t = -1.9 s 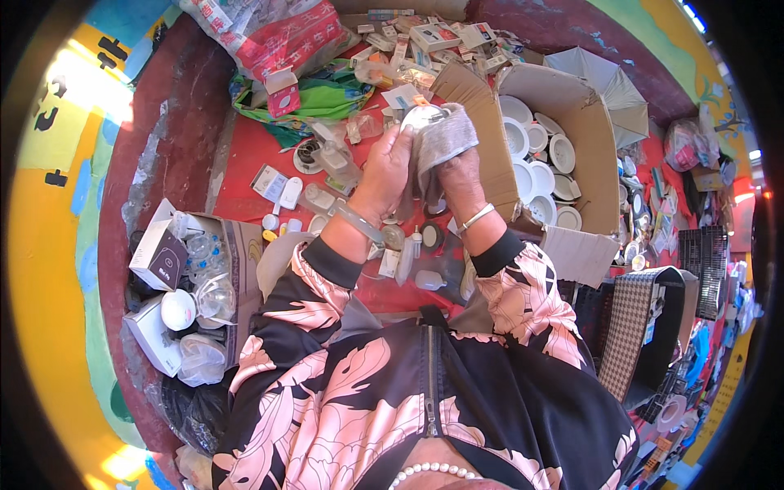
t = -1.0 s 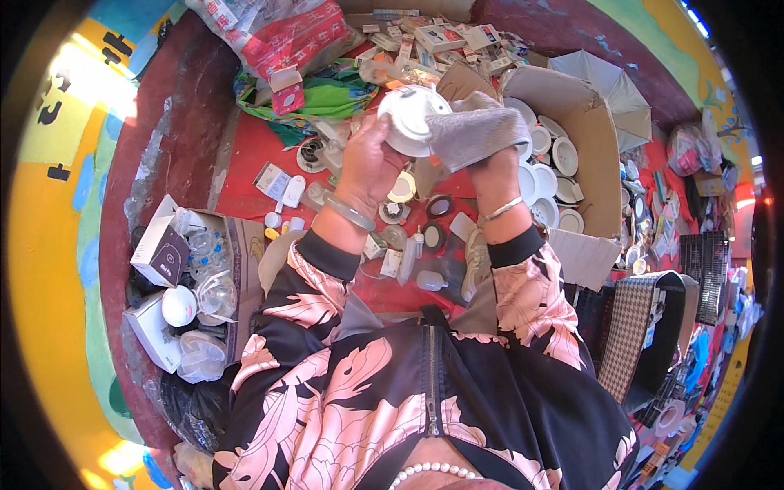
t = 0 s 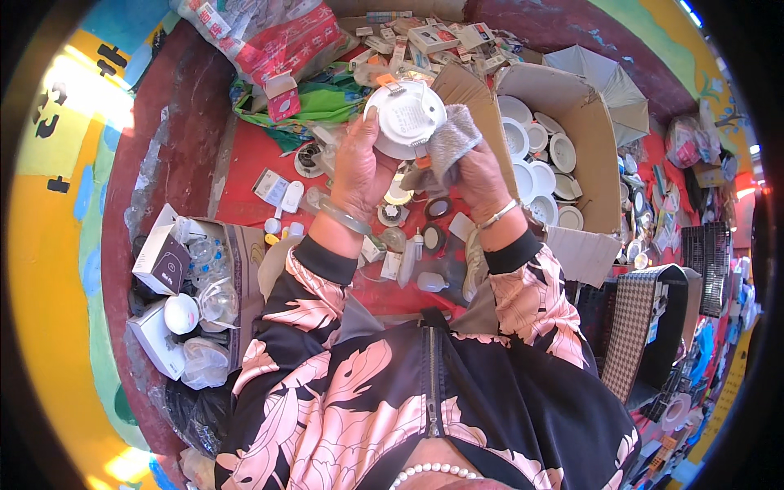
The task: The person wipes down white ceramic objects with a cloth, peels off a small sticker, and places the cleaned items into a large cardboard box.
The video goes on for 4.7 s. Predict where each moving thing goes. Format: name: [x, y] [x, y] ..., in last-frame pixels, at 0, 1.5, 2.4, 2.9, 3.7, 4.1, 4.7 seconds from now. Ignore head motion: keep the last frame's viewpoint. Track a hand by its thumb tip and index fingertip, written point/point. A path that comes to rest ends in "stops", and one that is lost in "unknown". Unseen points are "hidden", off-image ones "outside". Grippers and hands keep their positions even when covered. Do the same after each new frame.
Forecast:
white round downlight with orange clips: [405, 119] [435, 178] [428, 140] [417, 133] [416, 127] [419, 127] [424, 137]
grey cloth: [450, 143] [470, 159] [476, 147] [476, 151] [467, 151] [470, 150] [470, 140]
left hand: [371, 109]/[396, 98] [426, 153]/[431, 147] [415, 144]/[420, 119] [405, 147]/[403, 113] [421, 154]/[413, 129] [420, 152]/[414, 125] [417, 146]/[415, 122]
right hand: [454, 128]/[444, 113] [459, 137]/[447, 133] [470, 127]/[458, 111] [466, 149]/[466, 116] [449, 148]/[458, 123] [458, 148]/[466, 128] [471, 125]/[455, 113]

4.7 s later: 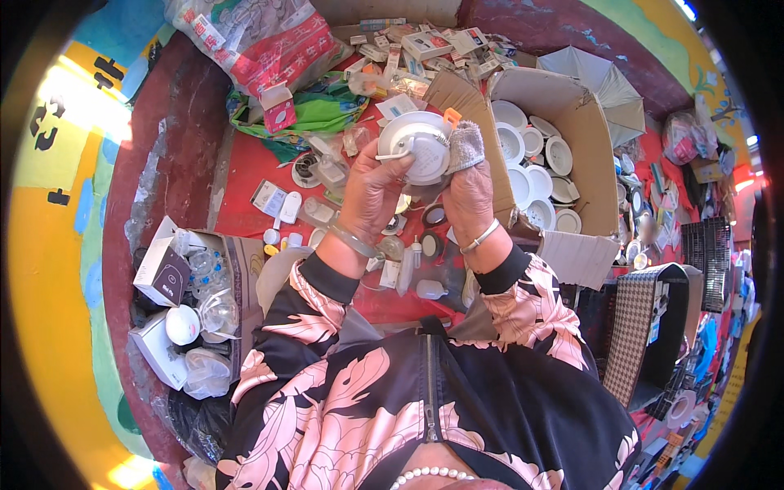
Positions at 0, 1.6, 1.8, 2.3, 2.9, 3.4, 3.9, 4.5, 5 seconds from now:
white round downlight with orange clips: [416, 147] [384, 170] [373, 154] [374, 152] [380, 154] [389, 169] [391, 172] [395, 176] hidden
grey cloth: [463, 148] [403, 175] [403, 174] [402, 177] [402, 181] [415, 168] [407, 178] [417, 159] [384, 183]
left hand: [409, 157]/[407, 133] [367, 133]/[408, 121] [343, 125]/[389, 106] [344, 126]/[388, 107] [358, 120]/[402, 107] [414, 172]/[412, 136] [394, 144]/[421, 132] [398, 156]/[411, 139] [374, 140]/[403, 123]
right hand: [464, 133]/[448, 121] [378, 195]/[377, 141] [382, 204]/[372, 160] [378, 207]/[371, 165] [375, 204]/[371, 161] [388, 181]/[392, 134] [380, 193]/[381, 139] [388, 183]/[389, 131] [374, 197]/[372, 144]

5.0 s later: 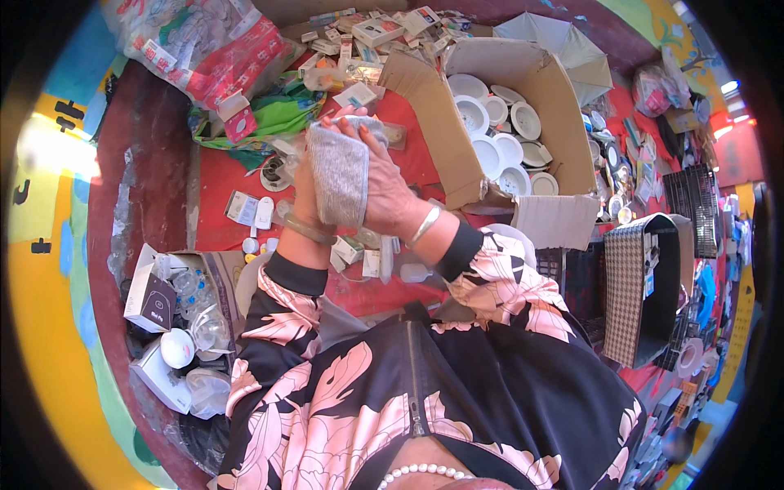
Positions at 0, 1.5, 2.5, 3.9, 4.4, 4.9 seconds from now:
white round downlight with orange clips: hidden [340, 152] [388, 136] [386, 174] [363, 146] [352, 135]
grey cloth: [339, 174] [369, 149] [430, 114] [403, 135] [403, 130] [395, 136]
left hand: [324, 133]/[350, 111] [324, 124]/[348, 104] [356, 126]/[354, 113] [381, 154]/[386, 145] [363, 142]/[366, 130] [343, 127]/[351, 120]
right hand: [332, 190]/[321, 138] [359, 144]/[360, 127] [417, 111]/[415, 100] [394, 142]/[385, 115] [388, 138]/[384, 121] [380, 144]/[380, 125]

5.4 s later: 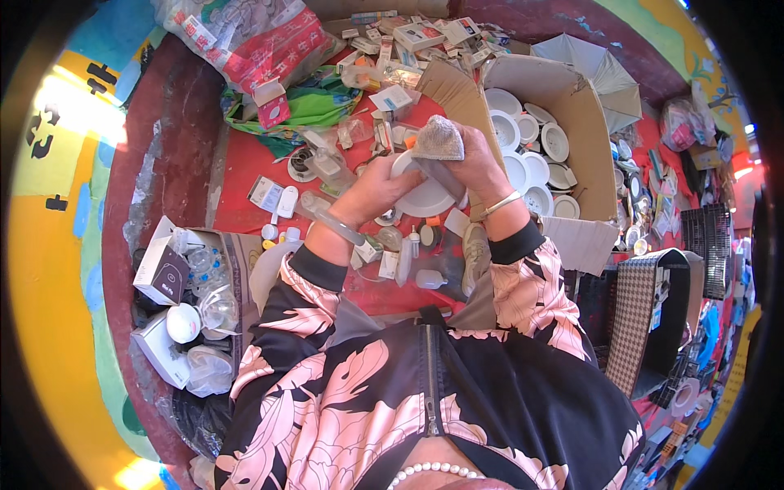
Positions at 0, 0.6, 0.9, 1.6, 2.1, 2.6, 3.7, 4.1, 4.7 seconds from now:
white round downlight with orange clips: [424, 185] [354, 114] [386, 126] [410, 145] [421, 133] [419, 164] [420, 165] [391, 145] [332, 120]
grey cloth: [439, 145] [444, 158] [468, 103] [469, 121] [456, 118] [476, 111] [434, 127] [425, 136] [443, 148]
left hand: [424, 175]/[427, 165] [340, 107]/[348, 99] [372, 119]/[384, 114] [392, 138]/[403, 136] [389, 126]/[409, 123] [403, 146]/[411, 136] [413, 143]/[420, 132] [361, 128]/[381, 121] [302, 118]/[318, 106]
right hand: [422, 154]/[422, 131] [492, 106]/[477, 101] [488, 101]/[460, 88] [477, 104]/[468, 100] [442, 122]/[438, 113] [467, 109]/[460, 104] [423, 134]/[419, 125] [409, 148]/[407, 137] [436, 130]/[432, 123]

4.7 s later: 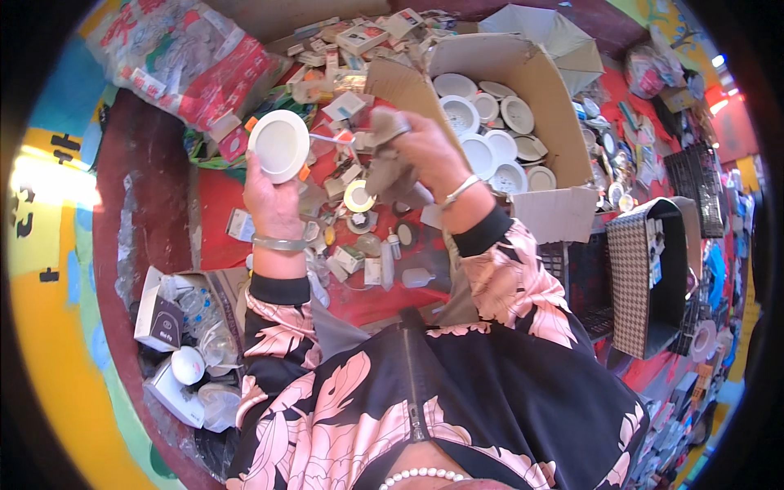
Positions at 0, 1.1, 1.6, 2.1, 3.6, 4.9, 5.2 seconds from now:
white round downlight with orange clips: [278, 146] [272, 148] [297, 150] [313, 153] [523, 64] [486, 84] [488, 81]
grey cloth: [391, 149] [335, 170] [366, 160] [382, 190] [530, 99] [504, 108] [496, 114]
left hand: [249, 151]/[263, 135] [239, 154]/[258, 130] [262, 143]/[282, 127] [276, 143]/[297, 127] [304, 154]/[320, 149] [319, 150]/[334, 148] [310, 159]/[326, 158]
right hand: [379, 133]/[375, 126] [347, 165]/[340, 158] [373, 144]/[356, 128] [356, 150]/[360, 151] [535, 75]/[535, 75] [500, 81]/[504, 88] [508, 74]/[507, 80]

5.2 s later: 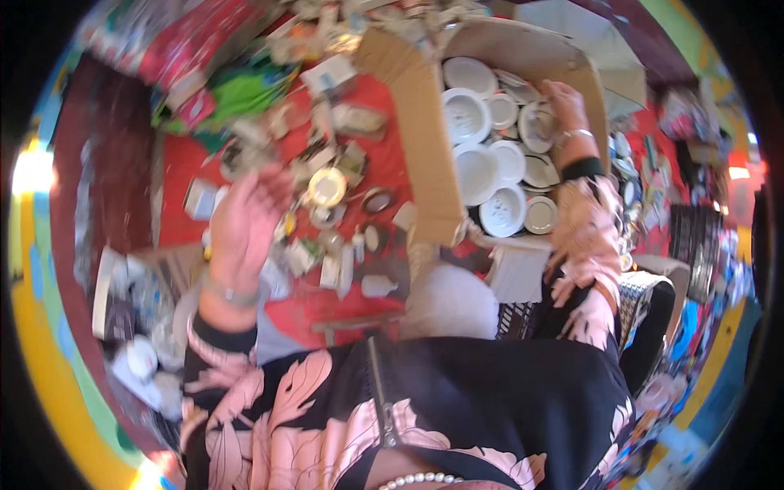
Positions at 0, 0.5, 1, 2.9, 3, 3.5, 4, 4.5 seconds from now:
grey cloth: [512, 127] [424, 266] [381, 222] [324, 297] [322, 302] [326, 255] [344, 240] hidden
small white printed carton: [201, 198] [201, 198] [201, 198] [181, 183] [179, 176] [173, 182] [244, 205] [260, 273]
left hand: [246, 177]/[268, 174] [176, 179]/[184, 179] [219, 218]/[223, 216] [181, 181]/[188, 183] [178, 178]/[186, 177] [142, 186]/[199, 146] [209, 195]/[255, 170] [262, 215]/[279, 202]
right hand: [540, 80]/[537, 86] [489, 169]/[452, 171] [388, 164]/[375, 171] [322, 230]/[320, 249] [321, 235]/[316, 250] [294, 207]/[309, 152] [307, 176]/[322, 135] [323, 276]/[295, 191]

